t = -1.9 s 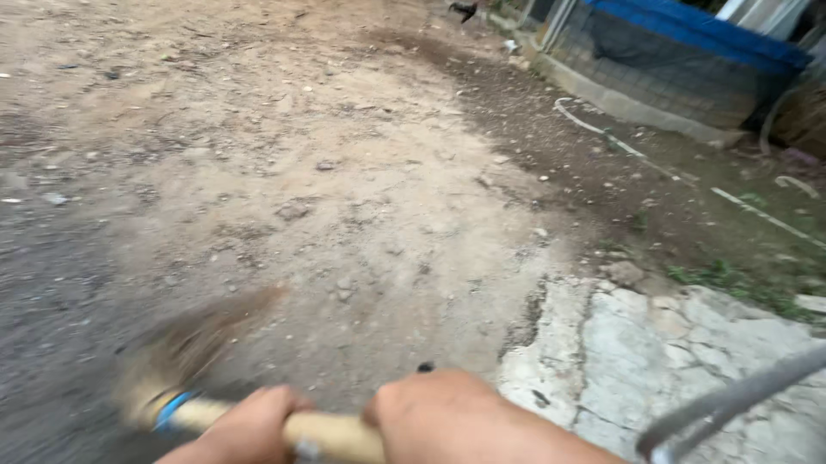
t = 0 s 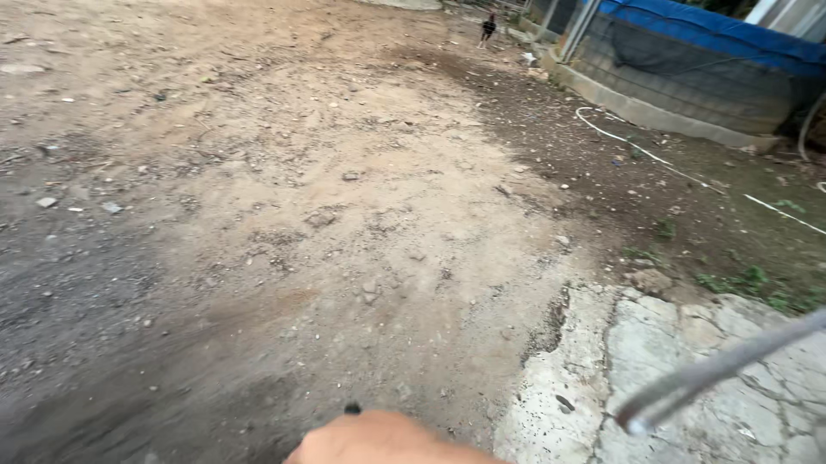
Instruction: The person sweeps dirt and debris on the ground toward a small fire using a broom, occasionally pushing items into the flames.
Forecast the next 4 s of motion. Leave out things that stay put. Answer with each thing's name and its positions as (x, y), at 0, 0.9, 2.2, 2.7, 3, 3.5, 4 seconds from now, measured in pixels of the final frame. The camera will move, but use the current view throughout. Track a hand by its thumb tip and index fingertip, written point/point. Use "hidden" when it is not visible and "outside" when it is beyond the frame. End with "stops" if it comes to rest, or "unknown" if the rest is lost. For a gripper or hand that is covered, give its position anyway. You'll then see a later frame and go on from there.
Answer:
wooden-handled broom with blue band: (352, 410) (359, 455) (326, 217) (211, 318) (167, 224) (52, 280) (269, 107)
left hand: outside outside (316, 252)/(339, 244) (55, 387)/(63, 381) (169, 259)/(190, 254) (61, 310)/(86, 303) (277, 142)/(283, 138)
right hand: outside outside (364, 226)/(375, 205) (117, 348)/(124, 346) (194, 229)/(226, 217) (82, 270)/(113, 262) (285, 91)/(300, 96)

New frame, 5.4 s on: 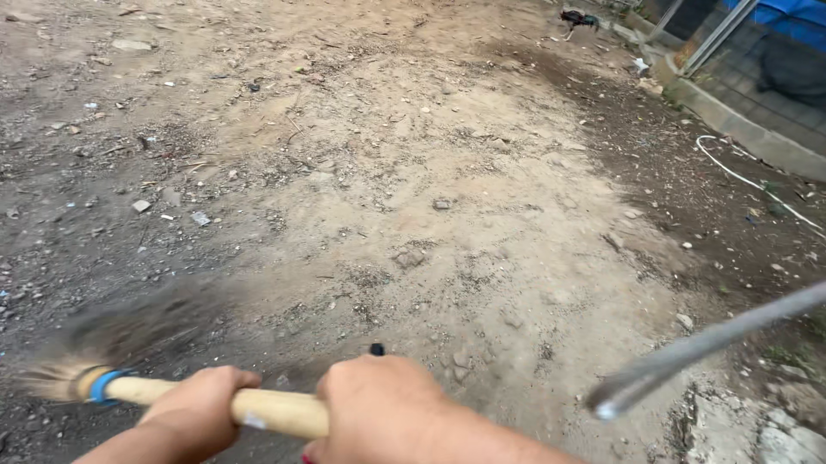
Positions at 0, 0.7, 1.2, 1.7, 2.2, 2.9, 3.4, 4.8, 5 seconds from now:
wooden-handled broom with blue band: (252, 409) (359, 321) (278, 418) (447, 382) (319, 455) (477, 305) (360, 296) (261, 162) (263, 201)
left hand: (241, 408)/(267, 392) (343, 335)/(365, 326) (242, 436)/(266, 416) (418, 381)/(442, 374) (279, 463)/(296, 440) (441, 321)/(450, 311) (337, 313)/(344, 305) (252, 198)/(269, 182) (283, 231)/(283, 216)
right hand: (316, 462)/(338, 424) (402, 372)/(432, 347) (384, 453)/(381, 400) outside/(551, 447) outside/(451, 441) (568, 332)/(570, 327) (475, 315)/(438, 290) (338, 176)/(335, 158) (297, 200)/(308, 190)

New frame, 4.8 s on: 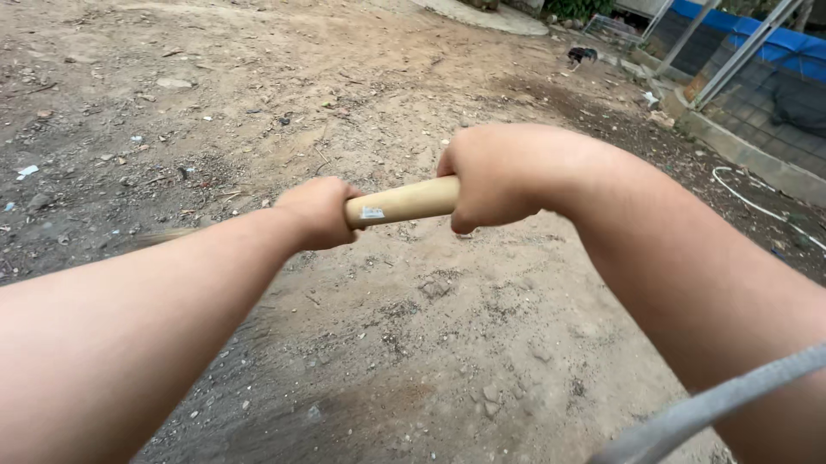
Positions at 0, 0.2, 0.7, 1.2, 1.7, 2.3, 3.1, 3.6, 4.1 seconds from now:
wooden-handled broom with blue band: (374, 209) (366, 242) (318, 297) (464, 144) (359, 269) (423, 245) (469, 188) (342, 215) (338, 152)
left hand: (352, 238)/(363, 223) (370, 267)/(367, 252) (288, 321)/(295, 315) (430, 222)/(424, 217) (335, 297)/(336, 292) (400, 281)/(405, 270) (454, 209)/(454, 203) (322, 242)/(331, 238) (333, 180)/(340, 180)
right hand: (465, 228)/(453, 209) (421, 247)/(424, 237) (412, 286)/(392, 274) (484, 193)/(480, 192) (429, 260)/(421, 248) (489, 233)/(483, 222) (516, 189)/(513, 185) (394, 206)/(400, 203) (354, 146)/(365, 144)

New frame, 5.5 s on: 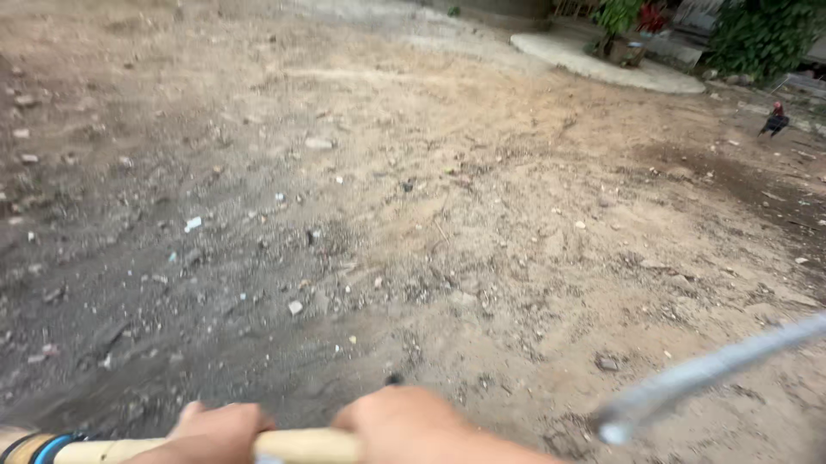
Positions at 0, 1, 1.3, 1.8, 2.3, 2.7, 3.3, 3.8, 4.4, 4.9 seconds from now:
wooden-handled broom with blue band: (277, 446) (415, 273) (492, 186) (417, 241) (505, 188) (483, 232) (530, 243) (327, 409) (538, 189) (408, 251)
left hand: (254, 456)/(273, 447) (388, 297)/(396, 294) (474, 210)/(479, 205) (409, 263)/(408, 256) (489, 211)/(494, 208) (469, 258)/(473, 255) (501, 262)/(517, 258) (323, 424)/(333, 411) (514, 217)/(521, 210) (389, 273)/(397, 269)
right hand: outside/(354, 446) (472, 269)/(471, 265) (532, 191)/(539, 185) (452, 239)/(454, 232) (541, 187)/(548, 185) (517, 232)/(525, 225) (580, 257)/(591, 252) (368, 436)/(394, 401) (581, 191)/(599, 186) (453, 239)/(458, 235)

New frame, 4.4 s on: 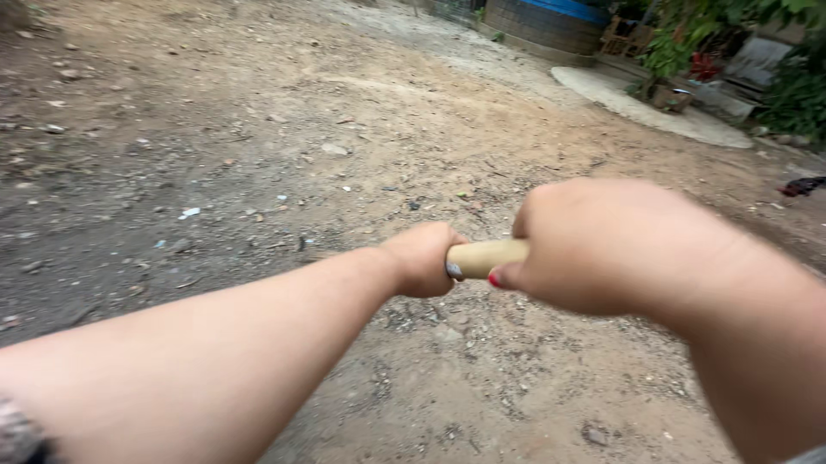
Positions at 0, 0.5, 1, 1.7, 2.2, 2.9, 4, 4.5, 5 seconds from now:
wooden-handled broom with blue band: (467, 260) (326, 300) (471, 188) (304, 191) (370, 154) (375, 81) (329, 79) (306, 101) (316, 101)
left hand: (446, 284)/(459, 276) (307, 319)/(323, 314) (454, 209)/(465, 209) (292, 218)/(297, 218) (367, 179)/(378, 179) (362, 109)/(368, 107) (322, 107)/(326, 103) (309, 128)/(309, 122) (317, 127)/(314, 121)
right hand: (495, 286)/(529, 279) (369, 299)/(385, 292) (489, 187)/(503, 186) (331, 174)/(339, 177) (370, 142)/(387, 143) (394, 71)/(400, 75) (346, 73)/(363, 74) (321, 95)/(334, 89) (335, 90)/(345, 88)

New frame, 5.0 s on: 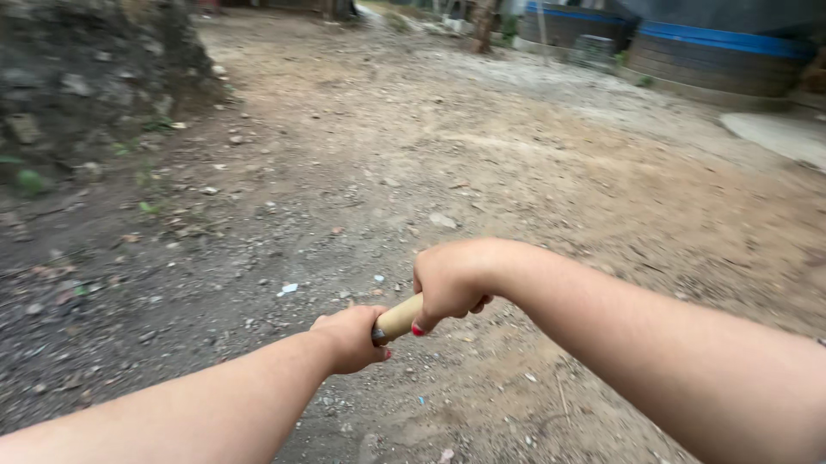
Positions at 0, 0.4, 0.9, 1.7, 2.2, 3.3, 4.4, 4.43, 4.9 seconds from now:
wooden-handled broom with blue band: (392, 322) (419, 295) (535, 282) (529, 218) (387, 232) (493, 193) (428, 207) (423, 206) (526, 151)
left hand: (390, 357)/(390, 333) (416, 327)/(414, 302) (529, 305)/(533, 294) (525, 240)/(524, 234) (378, 256)/(388, 256) (477, 215)/(487, 211) (419, 226)/(427, 224) (413, 226)/(421, 225) (526, 179)/(522, 180)
right hand: (423, 335)/(444, 317) (456, 302)/(467, 282) (569, 279)/(584, 279) (563, 219)/(571, 216) (405, 220)/(433, 220) (518, 184)/(526, 181) (452, 191)/(464, 192) (445, 193)/(457, 194) (542, 132)/(562, 135)

